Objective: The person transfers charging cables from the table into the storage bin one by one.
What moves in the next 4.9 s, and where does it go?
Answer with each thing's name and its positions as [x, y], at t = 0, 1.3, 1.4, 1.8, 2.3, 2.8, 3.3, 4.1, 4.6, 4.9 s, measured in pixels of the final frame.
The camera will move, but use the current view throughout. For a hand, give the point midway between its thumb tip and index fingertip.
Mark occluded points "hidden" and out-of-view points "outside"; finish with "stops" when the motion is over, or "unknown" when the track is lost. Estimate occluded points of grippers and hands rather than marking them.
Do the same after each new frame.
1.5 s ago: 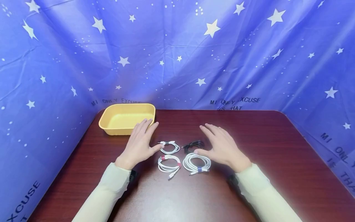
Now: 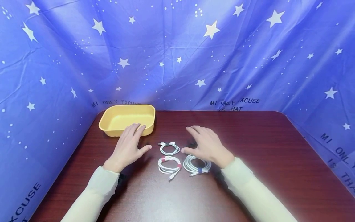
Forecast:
left hand: [152, 137] [139, 134] [137, 133] [132, 132] [128, 130] [125, 129] [121, 127] [112, 124] [107, 123] [105, 122]
right hand: [189, 139] [177, 131] [176, 130] [172, 127] [167, 126] [161, 127] [158, 126] [156, 125] stops

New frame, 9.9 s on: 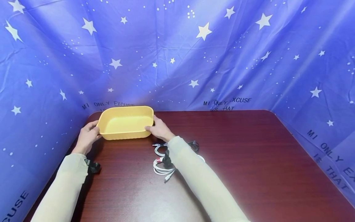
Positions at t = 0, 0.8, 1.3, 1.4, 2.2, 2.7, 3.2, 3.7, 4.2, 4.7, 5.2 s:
yellow plastic storage bin: [126, 123] [128, 122] [129, 123] [129, 123] [131, 123] [132, 123] [133, 123] [135, 123] stops
left hand: [101, 124] [103, 125] [105, 125] [105, 125] [107, 125] [108, 125] [109, 125] [111, 124] [112, 125] stops
right hand: [152, 121] [155, 121] [156, 121] [157, 121] [159, 121] [160, 121] [160, 121] [162, 121] stops

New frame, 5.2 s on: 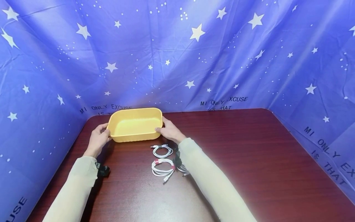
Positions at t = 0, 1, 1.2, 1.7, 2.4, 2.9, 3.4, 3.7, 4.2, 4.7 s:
yellow plastic storage bin: [135, 125] [137, 124] [137, 125] [139, 125] [140, 125] [141, 124] [142, 124] stops
left hand: [111, 128] [113, 127] [113, 127] [114, 127] [116, 127] [117, 127] [118, 127] stops
right hand: [160, 123] [161, 123] [162, 123] [163, 123] [165, 123] [166, 123] [167, 123] [167, 123] stops

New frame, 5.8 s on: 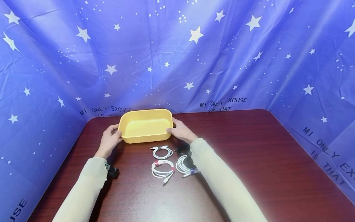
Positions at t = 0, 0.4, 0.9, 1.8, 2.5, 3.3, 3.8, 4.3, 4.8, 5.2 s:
yellow plastic storage bin: [146, 126] [146, 126] [148, 126] [150, 126] [151, 126] [153, 126] [154, 126] [155, 126] stops
left hand: [123, 129] [124, 129] [125, 129] [127, 129] [128, 128] [130, 129] [131, 129] [132, 129] stops
right hand: [171, 125] [172, 124] [173, 124] [175, 124] [176, 124] [179, 124] [180, 124] [181, 124] stops

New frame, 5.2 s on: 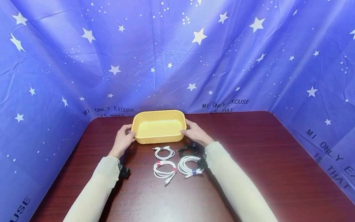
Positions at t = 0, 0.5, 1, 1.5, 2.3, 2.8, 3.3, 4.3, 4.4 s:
yellow plastic storage bin: [159, 126] [160, 127] [161, 127] [162, 127] [164, 127] [166, 127] [166, 127] stops
left hand: [138, 129] [138, 129] [140, 129] [141, 129] [143, 129] [144, 130] [145, 129] stops
right hand: [186, 125] [187, 125] [187, 125] [190, 125] [190, 126] [192, 126] [193, 126] stops

